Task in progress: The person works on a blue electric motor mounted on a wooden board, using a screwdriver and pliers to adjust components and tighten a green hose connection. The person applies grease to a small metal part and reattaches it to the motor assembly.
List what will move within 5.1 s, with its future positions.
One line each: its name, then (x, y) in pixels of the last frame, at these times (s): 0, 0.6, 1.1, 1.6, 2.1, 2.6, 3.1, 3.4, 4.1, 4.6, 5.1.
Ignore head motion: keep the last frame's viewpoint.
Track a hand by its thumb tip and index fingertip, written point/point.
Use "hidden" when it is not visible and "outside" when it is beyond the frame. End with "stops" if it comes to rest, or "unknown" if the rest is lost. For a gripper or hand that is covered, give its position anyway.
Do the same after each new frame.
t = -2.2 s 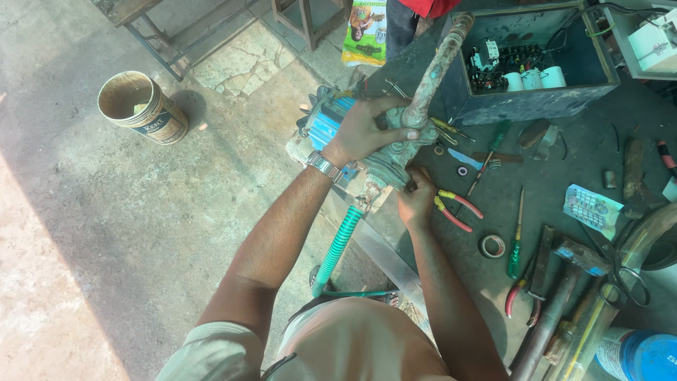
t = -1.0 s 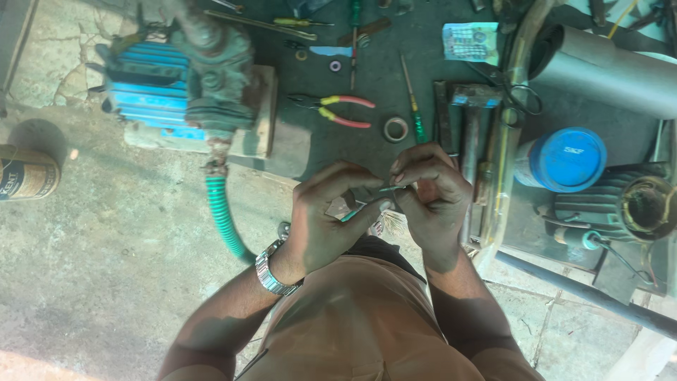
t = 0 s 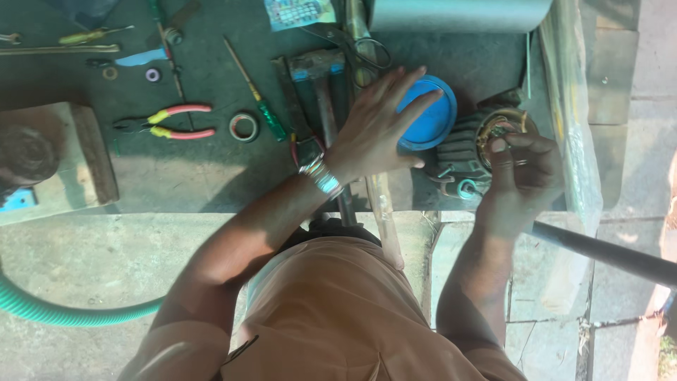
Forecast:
small metal bolt: (506, 145) (440, 133) (450, 139) (431, 159) (295, 153) (194, 207) (165, 220) (155, 262) (125, 294) (141, 280) (146, 274)
round blue grease tub lid: (425, 112) (404, 124) (402, 116) (352, 156) (299, 180) (213, 206) (163, 224) (136, 226) (123, 238) (131, 238) (150, 237)
left hand: (415, 167)/(435, 92) (406, 168)/(430, 99) (408, 159)/(425, 93) (283, 154)/(377, 106) (215, 191)/(319, 125) (120, 236)/(234, 141) (70, 267)/(170, 156) (34, 281)/(137, 154) (41, 301)/(115, 163) (53, 287)/(128, 168) (72, 268)/(151, 172)
right hand: (493, 140)/(508, 137) (446, 142)/(442, 128) (445, 148)/(454, 135) (441, 172)/(447, 162) (300, 167)/(309, 153) (206, 214)/(204, 200) (175, 227)/(180, 217) (166, 267)/(162, 254) (142, 300)/(126, 296) (153, 285)/(148, 287) (156, 273)/(150, 279)

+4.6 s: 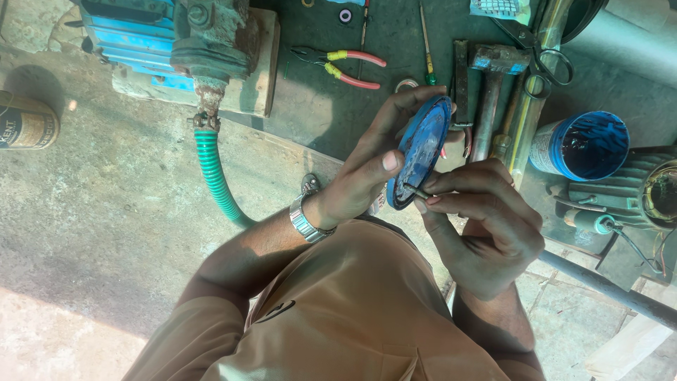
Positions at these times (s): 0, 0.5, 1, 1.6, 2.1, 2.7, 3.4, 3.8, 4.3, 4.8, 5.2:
small metal bolt: (417, 192) (414, 189) (419, 190) (457, 185) (641, 233) (676, 339) (550, 220) (459, 186) (380, 182) (348, 177) (339, 163)
round blue grease tub lid: (420, 152) (425, 160) (423, 162) (403, 140) (442, 134) (596, 173) (593, 156) stops
left hand: (393, 160)/(433, 93) (398, 153)/(437, 106) (397, 153)/(438, 107) (383, 155)/(409, 81) (452, 168)/(450, 79) (569, 200)/(632, 145) (531, 229)/(555, 202) (448, 199)/(457, 181) (367, 191)/(368, 177) (338, 190)/(336, 176) (332, 178)/(325, 169)
right hand: (414, 201)/(434, 200) (413, 192)/(428, 194) (415, 191)/(432, 195) (447, 204)/(472, 191) (626, 240)/(649, 245) (660, 342)/outside (560, 232)/(563, 222) (464, 194)/(465, 185) (390, 194)/(394, 165) (359, 198)/(353, 165) (363, 199)/(346, 154)

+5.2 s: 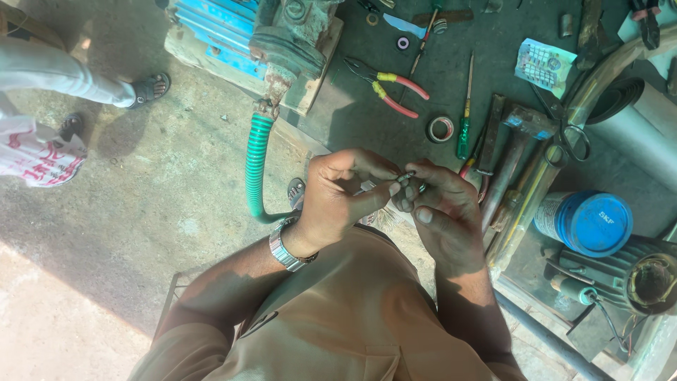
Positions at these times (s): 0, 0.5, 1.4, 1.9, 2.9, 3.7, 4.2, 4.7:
small metal bolt: (404, 177) (397, 173) (387, 165) (380, 163) (420, 196) (411, 198) (414, 198) (413, 184)
left hand: (391, 190)/(390, 179) (386, 186)/(384, 178) (377, 197)/(385, 179) (380, 183)/(378, 164) (403, 207)/(409, 195) (403, 208)/(393, 189) (400, 207)/(401, 189) (400, 193)/(403, 183)
right hand: (421, 216)/(413, 170) (415, 219)/(407, 165) (438, 214)/(395, 159) (464, 204)/(420, 149) (423, 226)/(434, 179) (411, 224)/(419, 192) (431, 224)/(437, 183) (405, 229)/(438, 174)

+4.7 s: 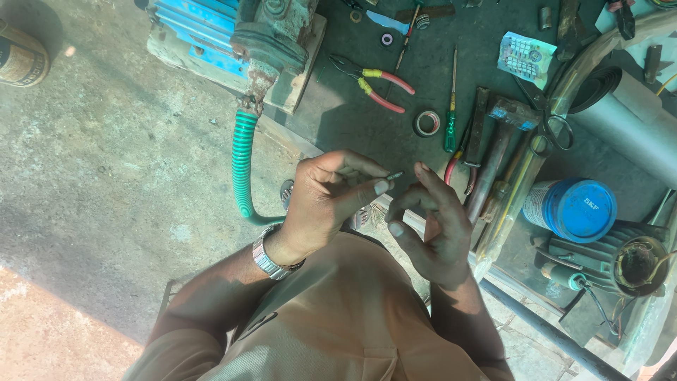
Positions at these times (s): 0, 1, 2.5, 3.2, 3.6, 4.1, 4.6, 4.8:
small metal bolt: (392, 177) (402, 177) (440, 188) (437, 184) (450, 191) stops
left hand: (380, 187)/(382, 176) (389, 182)/(391, 178) (434, 198)/(441, 186) (429, 194)/(435, 181) (438, 202)/(439, 193) (433, 202)/(436, 192) stops
right hand: (386, 223)/(416, 165) (409, 194)/(418, 174) (531, 222)/(547, 191) (595, 241)/(592, 199) (595, 277)/(566, 213) (432, 228)/(476, 195) (430, 223)/(469, 193) (432, 224)/(464, 193)

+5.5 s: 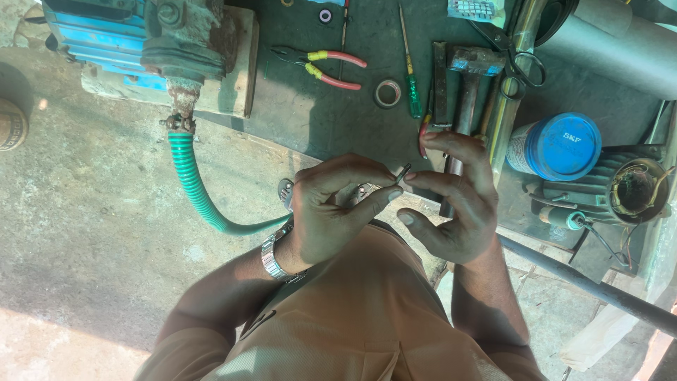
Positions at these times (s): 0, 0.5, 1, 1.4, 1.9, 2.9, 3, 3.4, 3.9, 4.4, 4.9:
small metal bolt: (403, 174) (395, 183) (394, 184) (394, 185) (392, 184) (375, 182) (374, 179) (373, 175) (383, 176) (406, 176) (420, 176)
left hand: (392, 195)/(392, 180) (382, 194)/(381, 186) (378, 195)/(378, 186) (379, 194)/(381, 185) (377, 196)/(377, 184) (364, 184)/(360, 183) (363, 183)/(357, 182) (360, 183)/(356, 178) (375, 194)/(374, 177) (396, 187)/(397, 175) (410, 185)/(408, 178)
right hand: (394, 209)/(414, 176) (388, 215)/(409, 179) (389, 214)/(409, 182) (386, 214)/(404, 186) (387, 215)/(405, 183) (371, 213)/(385, 182) (371, 213)/(385, 183) (405, 219)/(404, 177) (488, 206)/(430, 182) (413, 229)/(420, 176) (419, 223)/(434, 181)

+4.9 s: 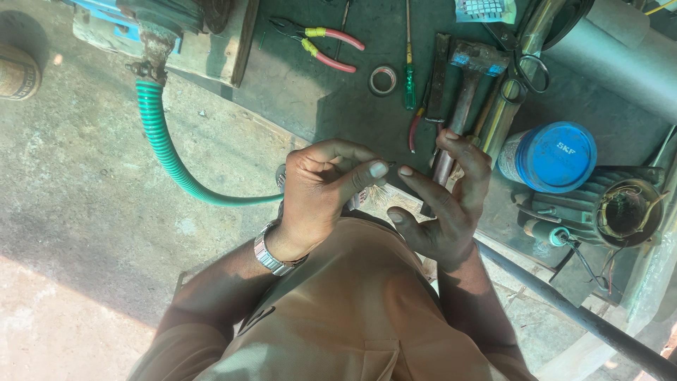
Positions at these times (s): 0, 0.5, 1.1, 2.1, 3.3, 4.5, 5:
small metal bolt: (390, 163) (396, 170) (402, 173) (377, 152) (377, 142) (282, 143) (276, 95)
left hand: (379, 171)/(378, 163) (383, 172)/(382, 166) (390, 182)/(391, 172) (364, 167)/(363, 153) (364, 159)/(363, 143) (282, 161)/(279, 151) (90, 85)/(53, 47)
right hand: (384, 211)/(405, 170) (391, 206)/(409, 172) (401, 210)/(417, 175) (383, 176)/(394, 151) (403, 193)/(396, 135) (289, 156)/(295, 148) (279, 109)/(282, 100)

